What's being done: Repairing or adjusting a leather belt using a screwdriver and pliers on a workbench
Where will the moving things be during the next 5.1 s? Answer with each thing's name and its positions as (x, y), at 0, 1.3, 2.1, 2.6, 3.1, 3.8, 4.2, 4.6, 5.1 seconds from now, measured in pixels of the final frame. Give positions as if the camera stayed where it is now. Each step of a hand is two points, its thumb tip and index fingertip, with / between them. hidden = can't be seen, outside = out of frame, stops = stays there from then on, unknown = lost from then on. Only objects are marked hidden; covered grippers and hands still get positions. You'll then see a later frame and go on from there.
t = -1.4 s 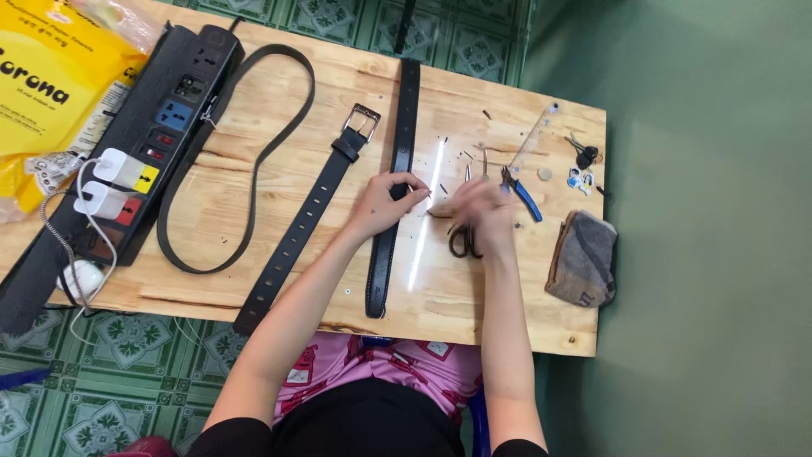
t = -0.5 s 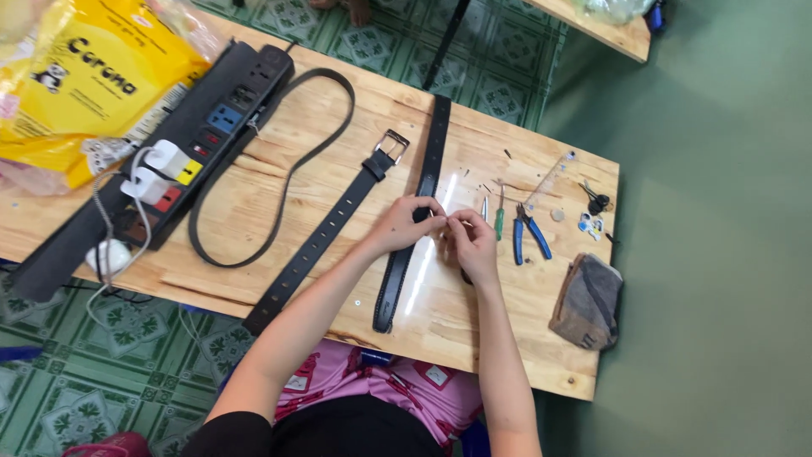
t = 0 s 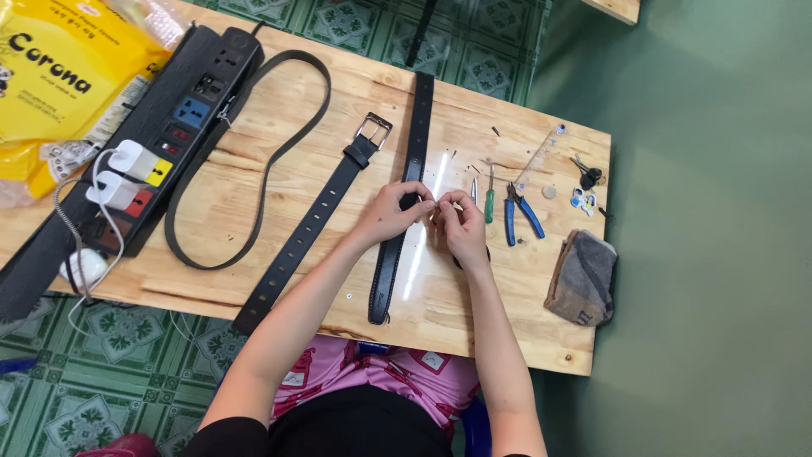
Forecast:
right hand: (444, 203)/(439, 205) (442, 201)/(439, 201) (466, 196)/(461, 196) (449, 201)/(448, 199) (438, 203)/(437, 202) (437, 205)/(436, 202) (438, 202)/(437, 202) (441, 203)/(438, 202) (436, 207)/(435, 209)

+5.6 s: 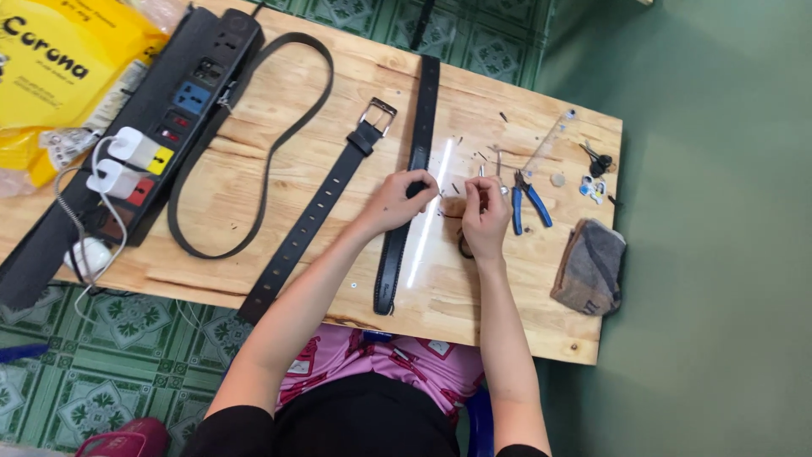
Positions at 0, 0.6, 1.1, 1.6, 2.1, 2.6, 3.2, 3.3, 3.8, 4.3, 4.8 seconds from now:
right hand: (471, 181)/(469, 186) (454, 185)/(451, 189) (443, 192)/(442, 194) (467, 185)/(464, 189) (429, 219)/(446, 239) (560, 198)/(567, 151) (436, 196)/(440, 190) (439, 199)/(440, 194) (457, 190)/(451, 192) (446, 193)/(444, 193) (460, 187)/(450, 191)

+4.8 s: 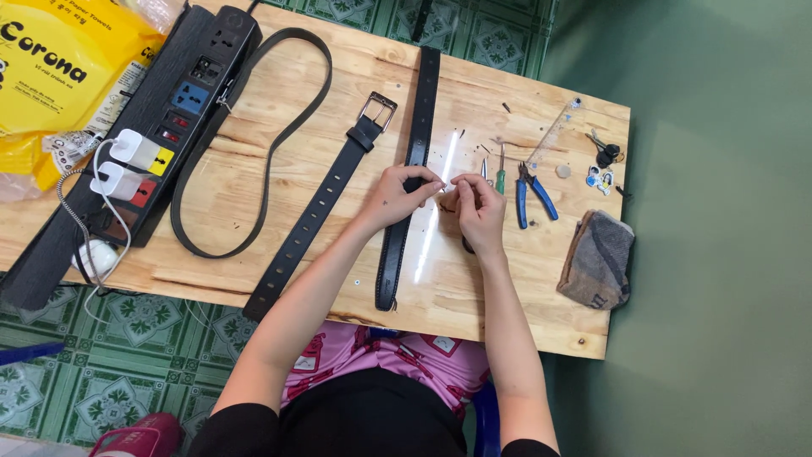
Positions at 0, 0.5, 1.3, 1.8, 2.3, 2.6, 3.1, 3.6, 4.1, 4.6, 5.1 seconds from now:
right hand: (463, 181)/(452, 185) (455, 185)/(450, 182) (444, 190)/(448, 191) (454, 183)/(454, 189) (459, 181)/(456, 186) (458, 180)/(455, 187) (450, 186)/(447, 192) (449, 185)/(446, 190) (451, 184)/(447, 191) (457, 182)/(451, 188) (460, 181)/(455, 185)

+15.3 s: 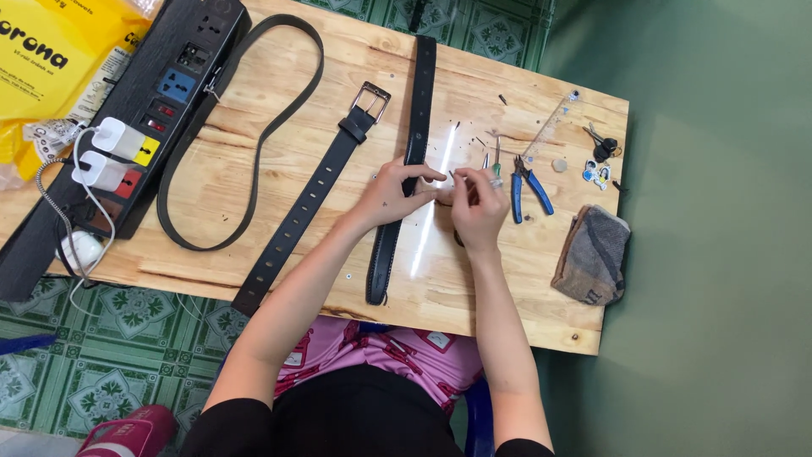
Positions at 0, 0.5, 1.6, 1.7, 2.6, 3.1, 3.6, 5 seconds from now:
black stitched leather belt strap: (410, 178) (410, 178) (405, 168) (405, 167) (426, 171) (407, 157) stops
blue-handled cutting pliers: (524, 184) (524, 184) (523, 175) (524, 175) (455, 185) (441, 188) stops
left hand: (429, 193)/(437, 179) (412, 172)/(409, 136) (420, 162)/(413, 161) (420, 161)/(413, 160) (444, 184)/(427, 182) (423, 164)/(414, 160) (424, 157)/(408, 166) (413, 156)/(407, 168)
right hand: (459, 172)/(457, 172) (480, 176)/(492, 148) (506, 193)/(533, 174) (509, 190)/(533, 173) (442, 199)/(460, 172) (428, 195)/(454, 179) (432, 187)/(449, 183) (433, 183)/(444, 178)

